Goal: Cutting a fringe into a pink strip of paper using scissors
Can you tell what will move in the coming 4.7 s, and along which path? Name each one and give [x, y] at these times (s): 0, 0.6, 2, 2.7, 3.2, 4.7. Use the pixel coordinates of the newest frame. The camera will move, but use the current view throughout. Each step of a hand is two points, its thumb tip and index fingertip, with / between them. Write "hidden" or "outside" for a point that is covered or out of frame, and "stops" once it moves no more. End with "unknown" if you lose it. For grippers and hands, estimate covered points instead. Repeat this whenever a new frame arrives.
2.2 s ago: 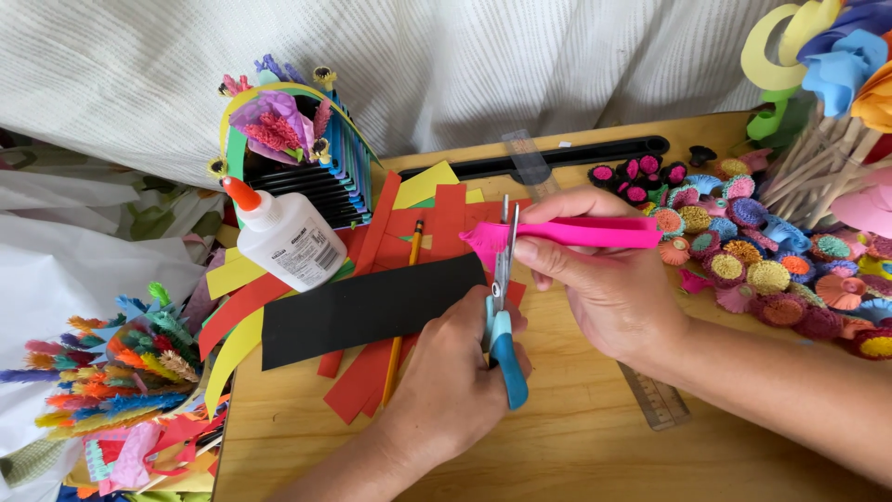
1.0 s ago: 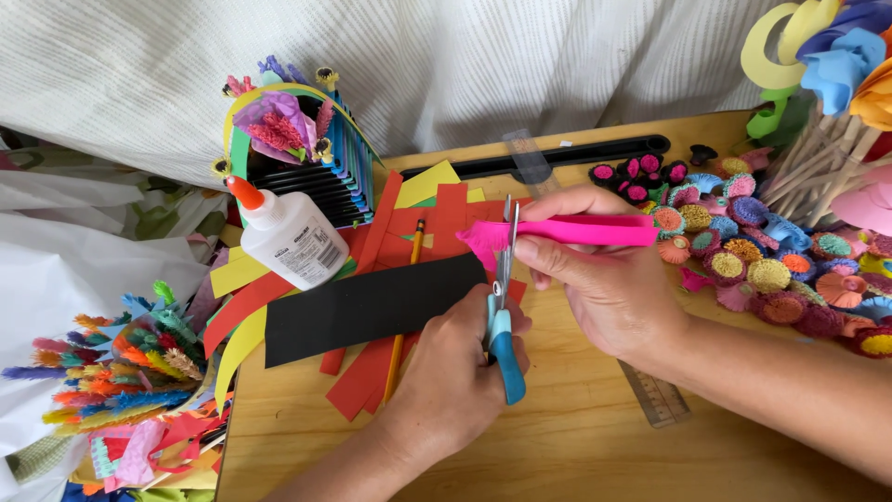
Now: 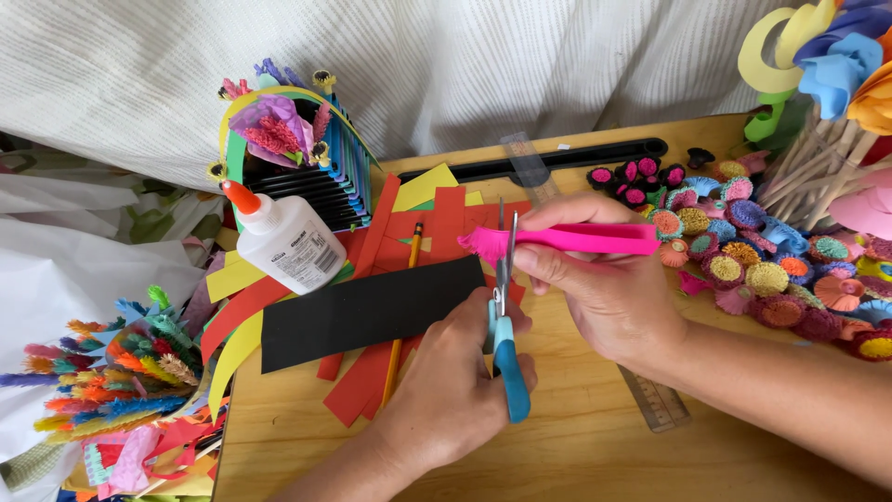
pink paper strip: [559, 240] [555, 239] [552, 238] [547, 239] [547, 238] [536, 242]

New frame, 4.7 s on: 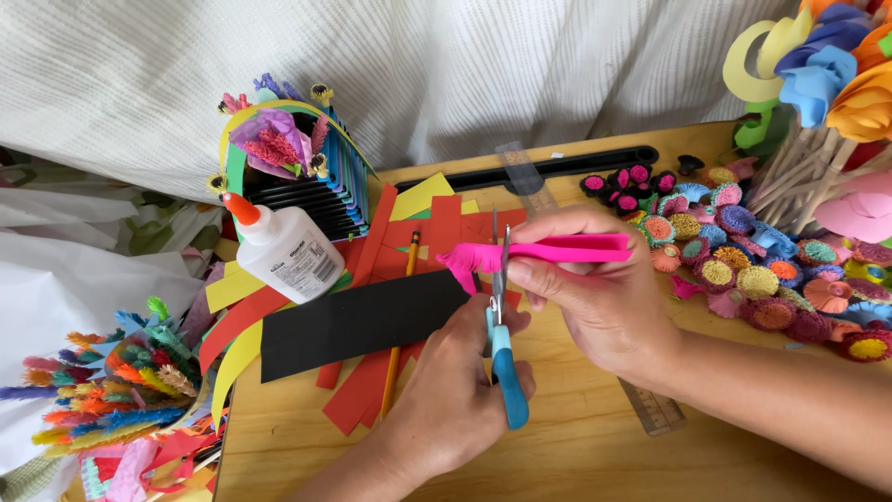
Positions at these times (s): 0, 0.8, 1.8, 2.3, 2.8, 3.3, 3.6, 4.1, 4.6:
blue-handled scissors: [499, 323] [501, 324] [502, 325] [502, 322] [490, 342] [537, 374] [541, 368] [548, 367] [542, 364]
pink paper strip: [530, 251] [527, 251] [521, 251] [521, 247] [552, 161] [515, 205] [511, 208] [511, 212] [514, 223]
left hand: [523, 373]/[520, 324] [522, 375]/[523, 329] [525, 374]/[527, 333] [523, 371]/[523, 344] [439, 386]/[467, 319] [485, 380]/[514, 339] [501, 406]/[531, 316] [510, 370]/[532, 339] [505, 343]/[507, 320]
right hand: [515, 272]/[521, 243] [515, 273]/[524, 240] [516, 273]/[522, 241] [516, 268]/[522, 238] [568, 160]/[563, 143] [528, 209]/[517, 192] [521, 216]/[516, 195] [520, 218]/[517, 202] [522, 229]/[513, 211]

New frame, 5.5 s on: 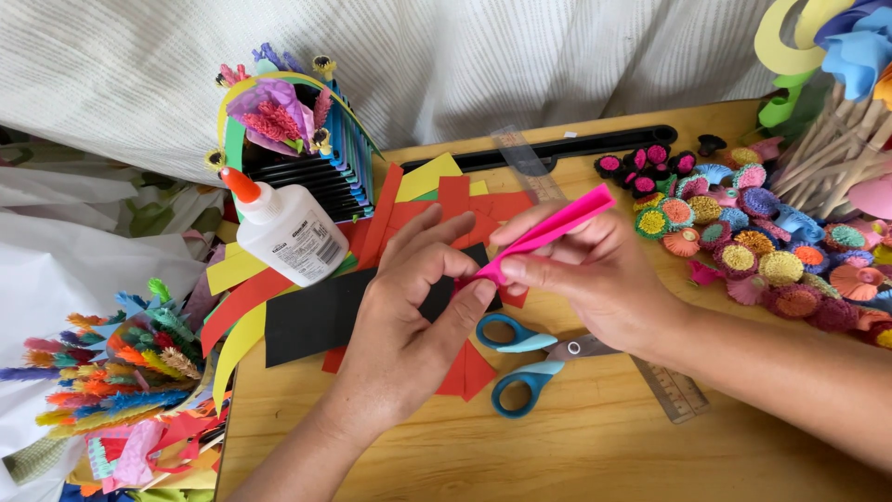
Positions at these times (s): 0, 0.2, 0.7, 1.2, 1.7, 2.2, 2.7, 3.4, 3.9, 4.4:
pink paper strip: [530, 241] [543, 222] [552, 235] [555, 216] [583, 181] [600, 163] [539, 204] [487, 271] [474, 276] [478, 275]
left hand: [490, 287]/[487, 288] [483, 283]/[478, 291] [480, 283]/[475, 292] [467, 272]/[471, 292] [478, 280]/[467, 293] [467, 273]/[462, 282] [400, 238]/[371, 198] [474, 274]/[467, 293] [480, 279]/[474, 278] [477, 279]/[473, 272]
right hand: [508, 271]/[498, 240] [529, 241]/[523, 217] [525, 274]/[498, 227] [534, 235]/[519, 220] [564, 193]/[552, 177] [625, 133]/[588, 138] [558, 195]/[549, 173] [512, 266]/[506, 246] [552, 236]/[506, 232] [493, 295]/[480, 257]

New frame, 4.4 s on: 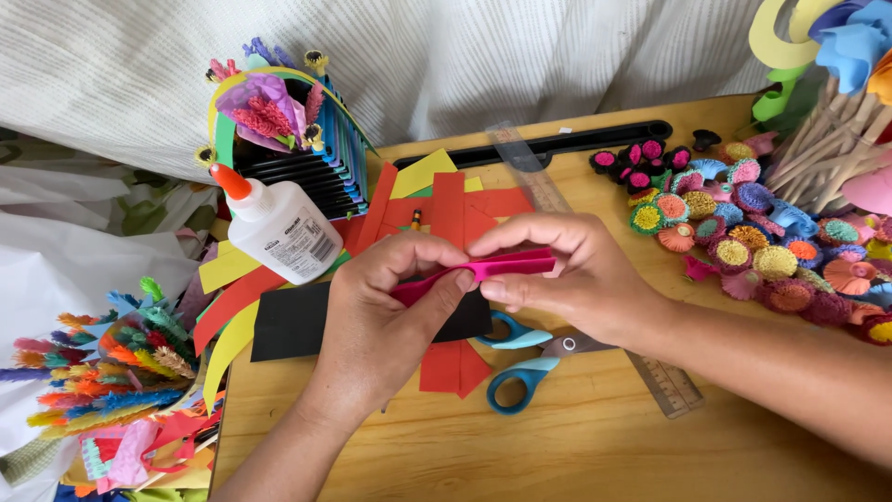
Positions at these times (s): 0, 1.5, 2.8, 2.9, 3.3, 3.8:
pink paper strip: [471, 271] [469, 265] [429, 232] [432, 234] [476, 266] [474, 199]
left hand: [470, 275]/[466, 268] [466, 269]/[459, 263] [419, 237]/[414, 225] [424, 239]/[416, 226] [475, 272]/[471, 263] [528, 352]/[524, 344]
right hand: [486, 291]/[474, 253] [520, 254]/[497, 244] [523, 222]/[502, 195] [536, 202]/[500, 214] [493, 278]/[476, 252] [529, 198]/[532, 159]

